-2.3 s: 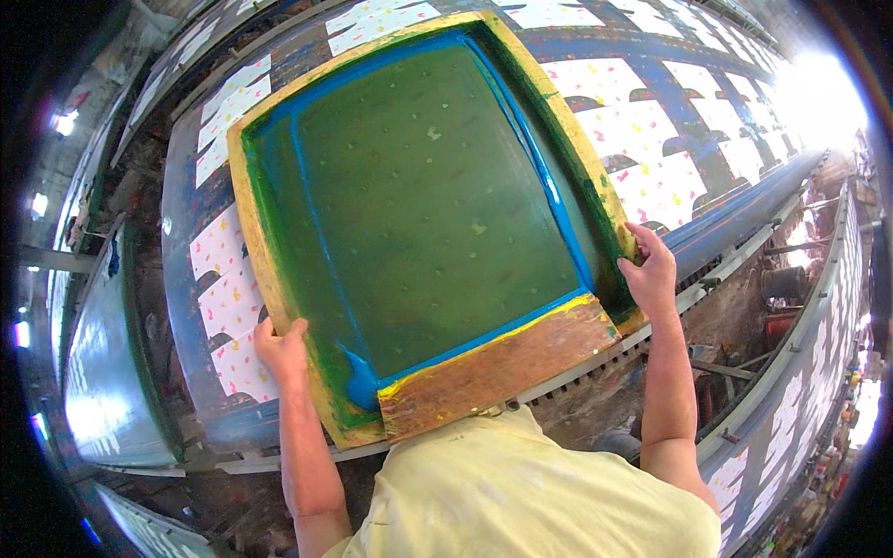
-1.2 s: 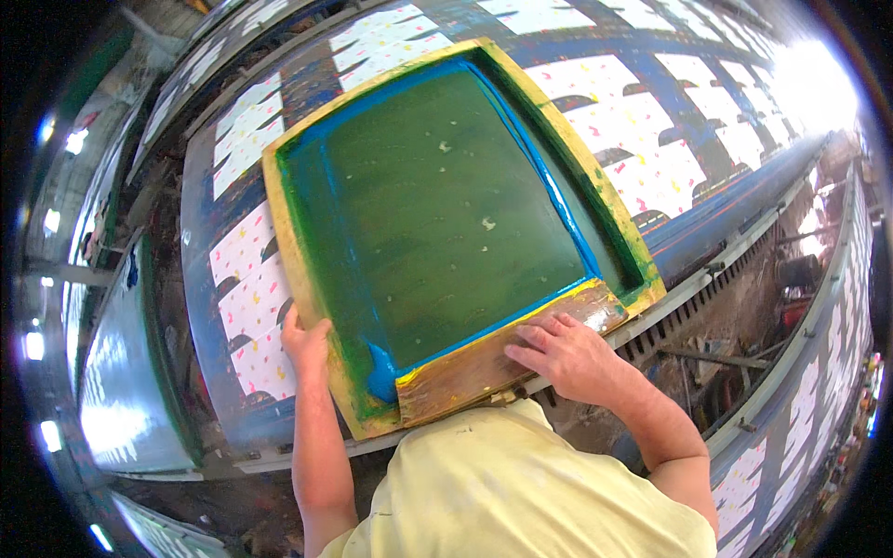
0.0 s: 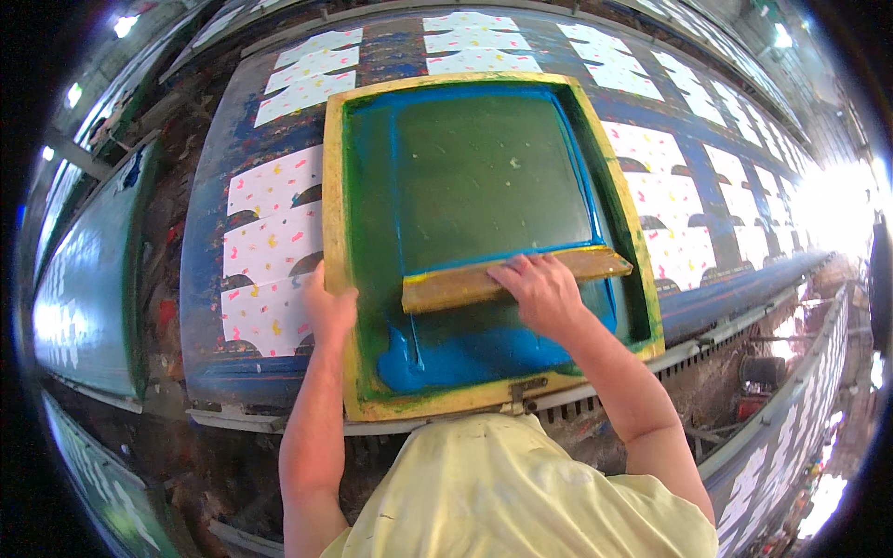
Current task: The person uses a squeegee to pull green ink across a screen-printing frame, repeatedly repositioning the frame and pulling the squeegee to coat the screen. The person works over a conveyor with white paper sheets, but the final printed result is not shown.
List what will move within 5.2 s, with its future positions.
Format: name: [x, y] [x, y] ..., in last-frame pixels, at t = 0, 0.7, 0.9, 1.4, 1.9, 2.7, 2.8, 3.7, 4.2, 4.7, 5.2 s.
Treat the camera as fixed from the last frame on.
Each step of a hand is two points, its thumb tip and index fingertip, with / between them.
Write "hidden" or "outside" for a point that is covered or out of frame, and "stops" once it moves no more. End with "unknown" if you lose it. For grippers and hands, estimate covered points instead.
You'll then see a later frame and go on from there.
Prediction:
wooden screen-printing frame with green mesh: [481, 230] [466, 215] [470, 219] [478, 225] [488, 230] [511, 219] [547, 209] [661, 206] [617, 216] [640, 216] [650, 217]
wooden squeegee: [519, 278] [478, 91] [476, 91] [492, 202] [518, 335] [509, 352] [509, 352] [509, 352] [509, 352] [646, 313] [675, 309]
left hand: [349, 288]/[330, 260] [343, 291]/[316, 278] [341, 291]/[315, 276] [343, 271]/[326, 282] [349, 271]/[323, 272] [316, 256]/[300, 247] [340, 253]/[323, 245] [546, 256]/[533, 248] [541, 257]/[528, 250] [558, 254]/[545, 224] [568, 246]/[555, 221]
right hand: [519, 286]/[495, 269] [478, 93]/[459, 82] [477, 91]/[462, 81] [499, 201]/[484, 195] [518, 356]/[509, 343] [637, 294]/[648, 266] [660, 286]/[669, 263] [733, 278]/[738, 261] [736, 287]/[740, 269] [697, 318]/[690, 306] [701, 322]/[691, 308]

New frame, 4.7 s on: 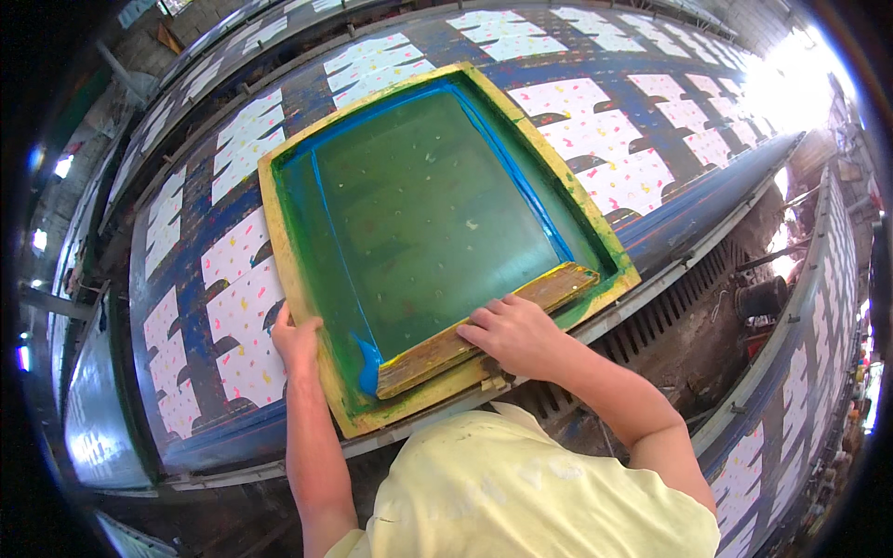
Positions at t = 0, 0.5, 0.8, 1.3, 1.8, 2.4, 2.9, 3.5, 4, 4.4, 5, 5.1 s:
wooden screen-printing frame with green mesh: [426, 230] [421, 231] [415, 224] [410, 218] [394, 218] [411, 215] [421, 215] [457, 196] [573, 149] [594, 145] [572, 167] [577, 169]
wooden squeegee: [491, 331] [509, 319] [485, 279] [404, 140] [386, 109] [465, 238] [501, 330] [628, 278] stops
left hand: [316, 321]/[302, 296] [322, 310]/[310, 289] [323, 311]/[301, 295] [319, 313]/[297, 297] [319, 316]/[299, 302] [318, 303]/[297, 309] [321, 308]/[301, 309] [293, 290]/[280, 283] [450, 235]/[436, 232] [493, 228]/[479, 223] [498, 226]/[482, 223] [501, 224]/[485, 217]
right hand: [487, 344]/[472, 331] [512, 342]/[481, 331] [485, 296]/[453, 286] [405, 140]/[381, 139] [387, 109]/[372, 105] [463, 239]/[443, 236] [500, 357]/[489, 335] [601, 223]/[603, 195] [684, 187]/[684, 164] [696, 186]/[696, 165] [705, 195]/[703, 170] [702, 234]/[695, 208]

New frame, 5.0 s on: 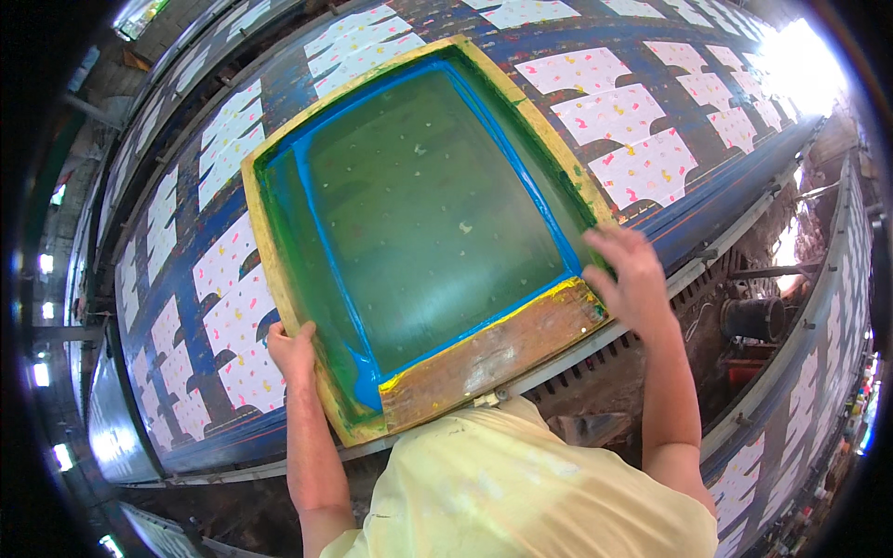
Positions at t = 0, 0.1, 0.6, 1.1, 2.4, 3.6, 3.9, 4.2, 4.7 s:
wooden screen-printing frame with green mesh: [421, 223] [424, 227] [417, 231] [420, 238] [404, 215] [417, 229] [431, 210] [494, 160] [607, 128]
wooden squeegee: [497, 354] [497, 354] [508, 301] [517, 321] [381, 99] [694, 232] stops
left hand: [308, 325]/[296, 322] [310, 324]/[298, 316] [323, 307]/[302, 291] [324, 310]/[298, 294] [310, 325]/[289, 309] [310, 313]/[299, 309] [288, 303]/[275, 298] [335, 262]/[319, 259] [493, 212]/[474, 209]
right hand: [593, 275]/[592, 236] [554, 352]/[539, 319] [502, 333]/[477, 324] [513, 348]/[476, 338] [375, 103]/[365, 102] [569, 262]/[574, 228] [607, 243]/[611, 205] [660, 206]/[660, 175] [722, 178]/[721, 153]

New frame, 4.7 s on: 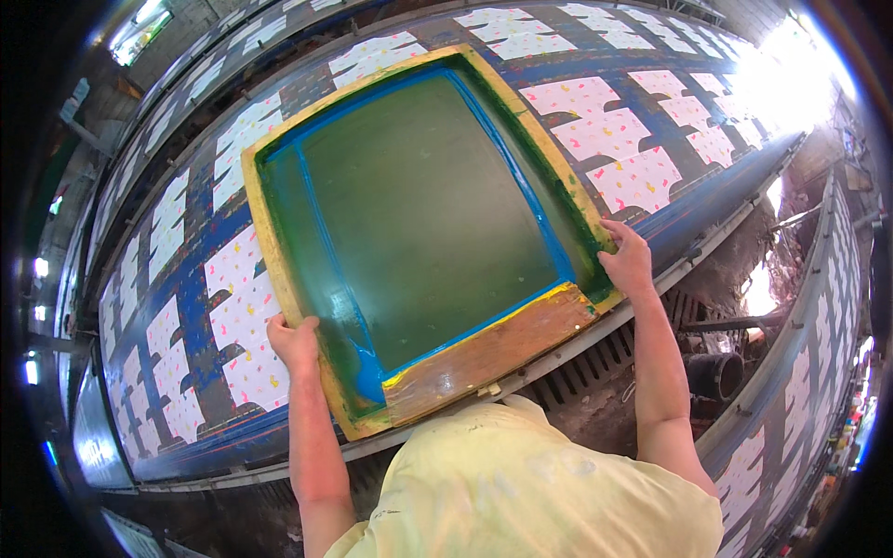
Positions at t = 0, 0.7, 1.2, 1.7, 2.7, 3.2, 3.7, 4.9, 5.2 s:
wooden screen-printing frame with green mesh: [416, 226] [446, 227] [408, 224] [403, 212] [428, 236] [429, 234] [425, 224] [434, 231] [437, 227]
wooden squeegee: [493, 354] [493, 354] [493, 354] [493, 354] [506, 329] [476, 280] [400, 133] [493, 294] [507, 342]
left hand: [312, 319]/[298, 316] [325, 318]/[311, 314] [305, 303]/[298, 300] [301, 295]/[293, 294] [339, 316]/[318, 293] [335, 321]/[308, 299] [326, 322]/[311, 310] [330, 308]/[314, 321] [330, 317]/[316, 318]
right hand: [601, 253]/[603, 220] [609, 251]/[611, 221] [681, 334]/[688, 311] [697, 393]/[707, 374] [518, 334]/[490, 325] [477, 288]/[455, 280] [397, 137]/[382, 137] [490, 301]/[480, 297] [499, 366]/[490, 344]

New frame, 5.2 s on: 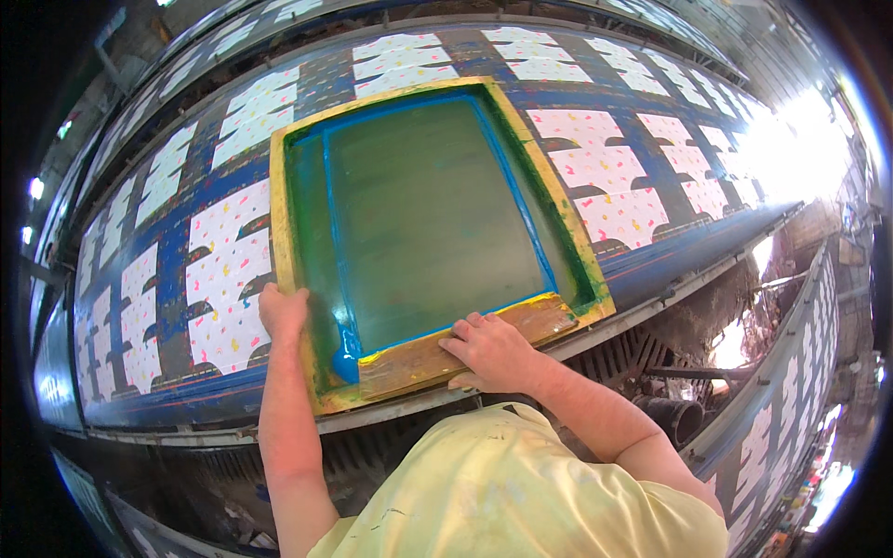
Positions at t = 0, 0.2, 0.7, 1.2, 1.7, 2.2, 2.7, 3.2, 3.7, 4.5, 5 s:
wooden screen-printing frame with green mesh: [421, 226] [423, 227] [486, 196] [589, 182] [599, 184] [574, 200] [576, 198] [584, 188] [591, 193] [579, 186] [574, 184]
wooden squeegee: [469, 349] [657, 274] [657, 274] [657, 274] [657, 274] [657, 274] [657, 274] [651, 268] [645, 278] [553, 105] [546, 101]
left hand: [303, 293]/[289, 292] [299, 291]/[287, 291] [312, 258]/[298, 255] [471, 243]/[455, 239] [491, 242]/[475, 238] [490, 246]/[469, 232] [493, 241]/[467, 217] [501, 232]/[476, 206] [504, 225]/[482, 202] [502, 238]/[480, 216] [500, 235]/[482, 209]
right hand: [456, 369]/[451, 346] [518, 297]/[520, 271] [612, 251]/[617, 222] [686, 234]/[689, 211] [692, 235]/[694, 212] [644, 235]/[635, 200] [670, 226]/[667, 206] [662, 274]/[646, 261] [662, 281]/[647, 269] [563, 106]/[550, 100] [562, 96]/[552, 92]

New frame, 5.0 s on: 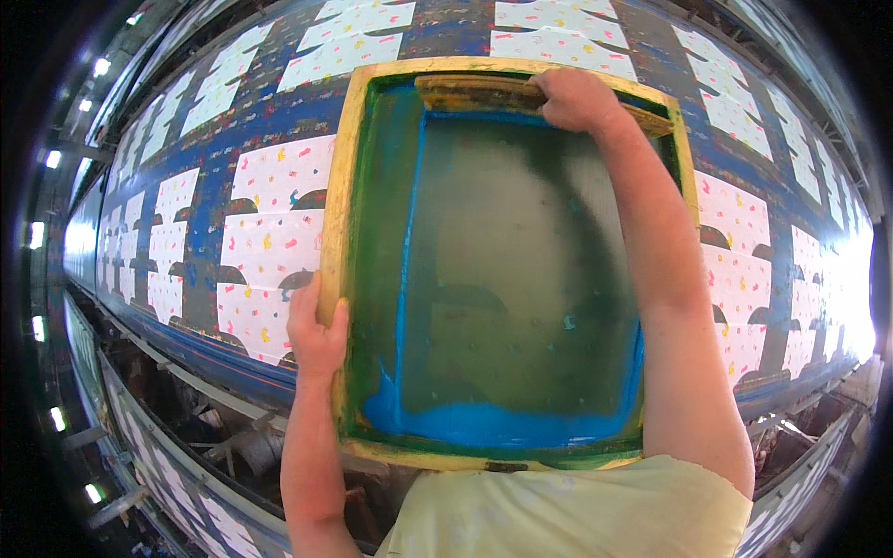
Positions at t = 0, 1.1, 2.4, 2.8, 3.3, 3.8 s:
wooden screen-printing frame with green mesh: [505, 254] [524, 268] [725, 293] [729, 298] [691, 286] [702, 291]
wooden squeegee: [547, 100] [700, 425] stops
left hand: [337, 304]/[318, 272] [348, 287]/[334, 278] [586, 318]/[575, 310] [587, 318]/[578, 312] [592, 319]/[578, 276] [603, 322]/[592, 276]
right hand: [551, 104]/[541, 92] [531, 445]/[544, 421] [767, 377]/[779, 359] [772, 376]/[787, 354] [731, 363]/[743, 322] [734, 442]/[741, 420]

